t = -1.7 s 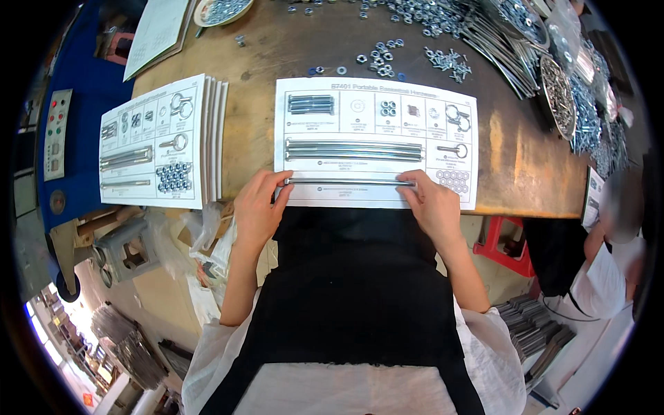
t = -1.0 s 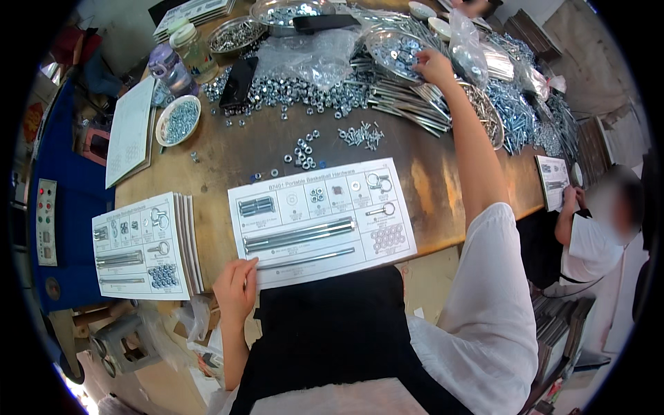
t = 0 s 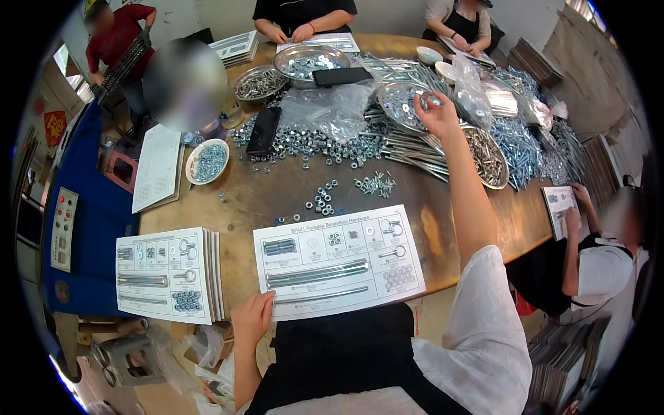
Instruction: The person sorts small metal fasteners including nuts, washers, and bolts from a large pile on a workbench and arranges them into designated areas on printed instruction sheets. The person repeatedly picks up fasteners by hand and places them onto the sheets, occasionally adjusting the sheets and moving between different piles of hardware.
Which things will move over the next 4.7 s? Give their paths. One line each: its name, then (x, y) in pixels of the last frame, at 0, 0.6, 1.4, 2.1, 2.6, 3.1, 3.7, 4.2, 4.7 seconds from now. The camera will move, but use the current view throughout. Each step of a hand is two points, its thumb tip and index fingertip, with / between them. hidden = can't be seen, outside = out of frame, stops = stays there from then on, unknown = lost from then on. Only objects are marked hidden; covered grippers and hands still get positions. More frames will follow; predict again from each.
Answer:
handful of flat washers: (428, 101) (352, 245) (349, 255) (345, 258) (331, 279) (348, 288) (342, 295) (342, 289) (343, 288)
flat steel washer: hidden hidden hidden hidden hidden hidden hidden (337, 289) (311, 232)
left hand: (270, 300)/(271, 295) (345, 260)/(337, 246) (342, 263)/(334, 250) (346, 270)/(339, 257) (331, 288)/(333, 276) (339, 297)/(343, 279) (338, 303)/(338, 282) (337, 300)/(338, 279) (311, 240)/(307, 229)
right hand: (433, 89)/(424, 93) (365, 216)/(341, 204) (360, 224)/(344, 215) (360, 220)/(339, 224) (332, 287)/(333, 287) (340, 301)/(335, 283) (335, 309)/(329, 292) (336, 298)/(329, 288) (336, 297)/(328, 292)

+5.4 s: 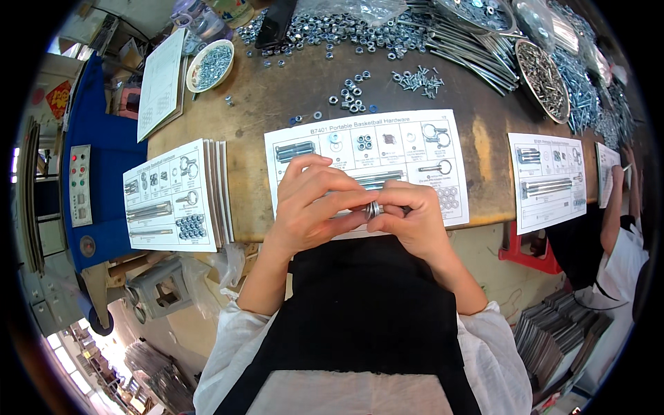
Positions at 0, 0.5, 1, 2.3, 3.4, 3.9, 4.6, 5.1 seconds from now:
handful of flat washers: (373, 211) (371, 206) (376, 198) (410, 175) hidden hidden hidden hidden
flat steel washer: hidden hidden (372, 198) (336, 150) stops
pinch of small screws: hidden hidden hidden hidden (411, 85) (395, 89) (385, 114) hidden
left hand: (364, 213)/(370, 194) (365, 216)/(367, 193) (371, 209)/(374, 187) (329, 169)/(330, 164) (409, 97)/(406, 90) (390, 96)/(388, 92) (388, 123)/(387, 116) (398, 121)/(392, 118)
right hand: (358, 226)/(360, 203) (358, 218)/(363, 211) (372, 202)/(366, 203) (412, 172)/(402, 185) (427, 95)/(428, 92) (425, 96)/(426, 94) (408, 122)/(412, 120) (437, 93)/(440, 91)

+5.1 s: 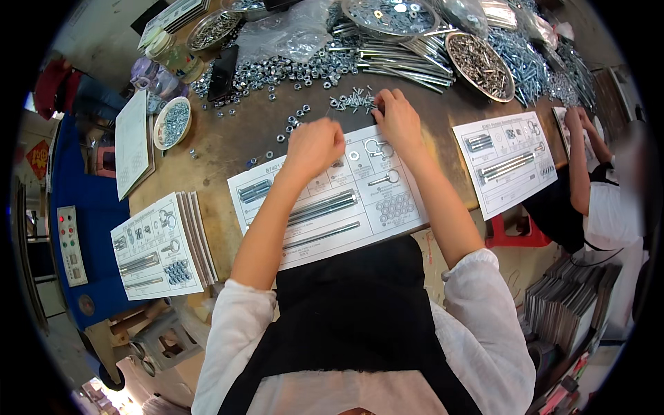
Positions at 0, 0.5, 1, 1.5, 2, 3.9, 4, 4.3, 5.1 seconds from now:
few hex nuts: hidden hidden hidden hidden (293, 132) (292, 116) (295, 118) (396, 209) (388, 218)
few hex nuts: hidden hidden hidden hidden (305, 118) (347, 114) (357, 124) (412, 206) (408, 210)
left hand: (343, 144)/(337, 142) (336, 162)/(338, 162) (335, 168)/(343, 164) (299, 160)/(300, 158) (287, 148)/(285, 145) (295, 120)/(296, 109) (300, 126)/(302, 113) (389, 213)/(392, 202) (316, 160)/(313, 150)
right hand: (376, 108)/(379, 106) (376, 113)/(376, 109) (361, 161)/(365, 154) (345, 164)/(351, 160) (311, 130)/(307, 120) (343, 124)/(342, 111) (359, 134)/(356, 120) (415, 209)/(409, 198) (392, 181)/(384, 171)

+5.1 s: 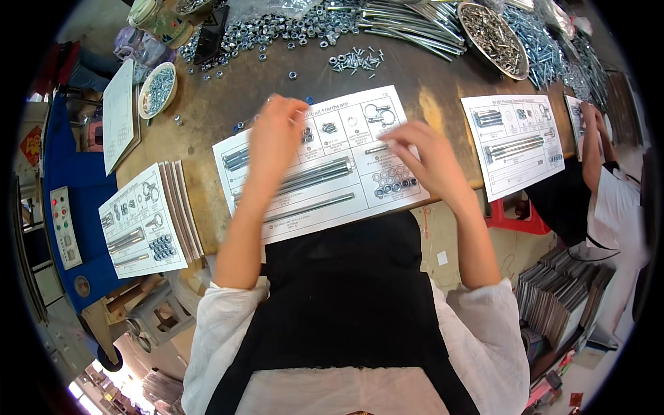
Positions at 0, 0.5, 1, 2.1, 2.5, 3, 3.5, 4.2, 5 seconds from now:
few hex nuts: hidden hidden hidden hidden hidden (248, 108) (264, 104) (385, 174) (383, 180)
few hex nuts: hidden hidden hidden hidden hidden (307, 89) (306, 83) (398, 170) (401, 175)
left hand: (309, 124)/(306, 113) (280, 110)/(279, 97) (263, 112)/(262, 106) (256, 103)/(257, 99) (268, 111)/(264, 108) (258, 107)/(253, 91) (270, 111)/(266, 102) (371, 178)/(385, 168) (243, 53)/(243, 47)
right hand: (392, 150)/(384, 139) (295, 107)/(289, 92) (298, 88)/(293, 85) (313, 81)/(307, 80) (316, 82)/(299, 79) (317, 93)/(295, 91) (315, 90)/(309, 80) (408, 167)/(401, 162) (314, 62)/(309, 54)

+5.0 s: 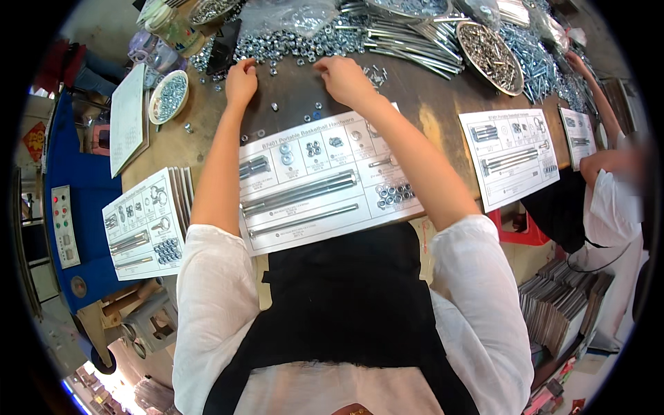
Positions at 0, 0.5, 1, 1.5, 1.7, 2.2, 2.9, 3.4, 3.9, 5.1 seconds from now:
few hex nuts: (252, 64) (292, 85) (290, 92) (300, 97) (301, 99) (297, 100) (318, 92) (394, 177) (394, 184) (388, 187)
few hex nuts: (319, 67) (298, 84) (301, 92) (337, 78) (391, 105) (423, 147) (430, 154) (409, 177) (408, 182) (403, 185)
left hand: (257, 64)/(257, 58) (291, 85)/(293, 74) (289, 98)/(292, 84) (301, 103)/(303, 94) (300, 104)/(303, 95) (298, 103)/(301, 96) (324, 99)/(322, 91) (392, 185)/(392, 174) (383, 186)/(391, 177) (258, 235)/(256, 231)
right hand: (326, 78)/(321, 71) (307, 85)/(308, 78) (306, 98)/(305, 87) (342, 86)/(343, 76) (394, 110)/(394, 100) (420, 152)/(419, 143) (426, 159)/(425, 150) (411, 180)/(406, 170) (411, 177)/(406, 174) (425, 139)/(418, 135)

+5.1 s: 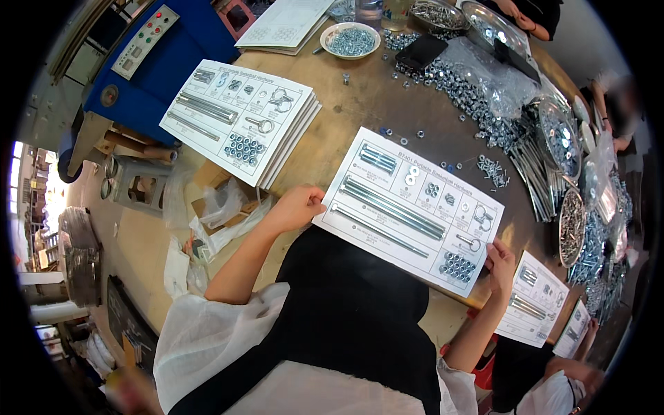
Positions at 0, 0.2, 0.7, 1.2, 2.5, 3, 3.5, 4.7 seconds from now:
printed hardware sheet: (412, 211) (417, 213) (344, 148) (233, 111) (237, 115) (245, 105) stops
printed hardware sheet: (533, 301) (533, 301) (533, 301) (533, 301) (533, 301) (516, 308) (505, 295) (419, 210)
left hand: (324, 209)/(323, 204) (324, 212)/(323, 206) (218, 150)/(227, 145) (159, 106)/(168, 104) (160, 114)/(166, 107) (135, 93)/(142, 84) (234, 109)/(250, 112) (312, 175)/(315, 163)
right hand: (490, 244)/(486, 237) (500, 244)/(497, 235) (473, 164)/(465, 154) (303, 120)/(301, 116) (496, 213)/(497, 203) (545, 342)/(553, 332) (530, 337)/(541, 323) (459, 276)/(471, 261)

